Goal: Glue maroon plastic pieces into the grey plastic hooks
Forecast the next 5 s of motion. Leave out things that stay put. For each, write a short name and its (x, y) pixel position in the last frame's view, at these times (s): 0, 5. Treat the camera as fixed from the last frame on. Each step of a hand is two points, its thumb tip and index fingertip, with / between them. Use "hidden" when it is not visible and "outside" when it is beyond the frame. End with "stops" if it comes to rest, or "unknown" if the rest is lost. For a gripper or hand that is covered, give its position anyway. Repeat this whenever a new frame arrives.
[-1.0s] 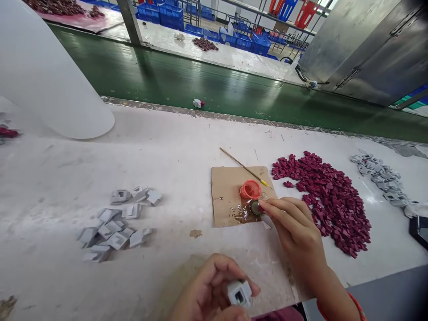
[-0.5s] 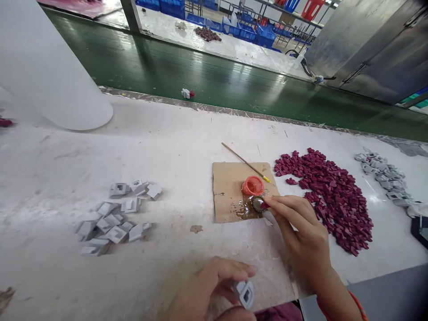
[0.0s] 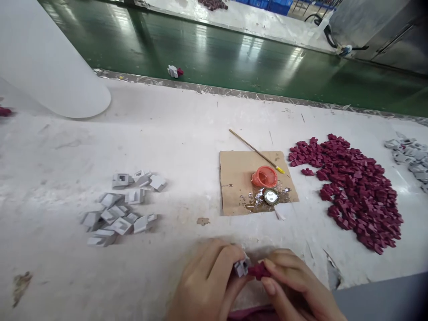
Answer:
grey plastic hook: (241, 265) (186, 68)
maroon plastic piece: (259, 270) (184, 73)
grey plastic hook: (158, 183) (243, 267)

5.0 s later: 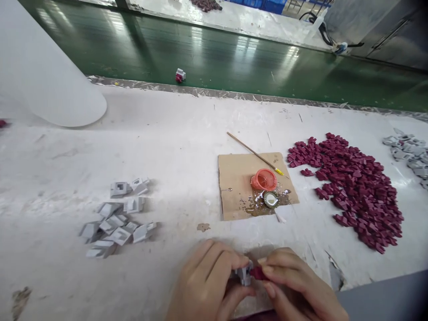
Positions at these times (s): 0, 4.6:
grey plastic hook: (245, 273) (169, 77)
maroon plastic piece: (258, 273) (175, 77)
grey plastic hook: (144, 232) (257, 279)
left hand: (252, 282)/(244, 271) (260, 292)/(257, 266)
right hand: (264, 277)/(259, 277) (284, 202)/(277, 200)

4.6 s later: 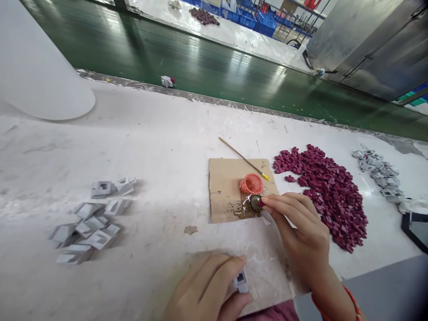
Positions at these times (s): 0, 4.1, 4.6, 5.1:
grey plastic hook: (241, 281) (86, 58) stops
maroon plastic piece: (261, 203) hidden (88, 54) (88, 54)
grey plastic hook: (118, 207) hidden hidden (228, 288)
right hand: (270, 205)/(263, 203) (282, 214)/(277, 205) (270, 207)/(261, 201) (275, 213)/(270, 208)

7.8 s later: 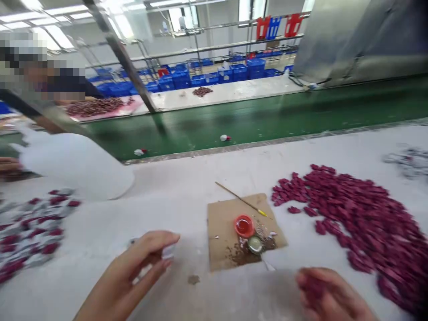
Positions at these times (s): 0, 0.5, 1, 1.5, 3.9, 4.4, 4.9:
grey plastic hook: (168, 252) (194, 290) outside outside (233, 141) stops
maroon plastic piece: hidden (289, 310) (259, 246) (260, 244) (236, 142) stops
grey plastic hook: (133, 242) (133, 242) (133, 242) (133, 242) (136, 241) (178, 280) outside
maroon plastic piece: hidden hidden hidden hidden hidden (299, 274) (258, 247)

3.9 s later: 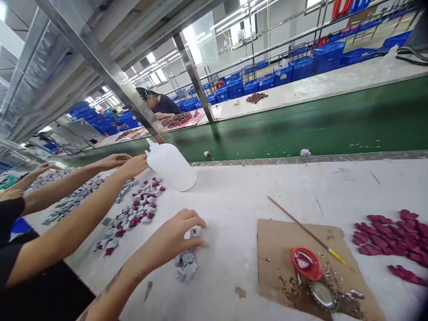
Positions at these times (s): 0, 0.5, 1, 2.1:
grey plastic hook: (195, 233) (225, 287) outside outside
maroon plastic piece: hidden outside (327, 302) outside

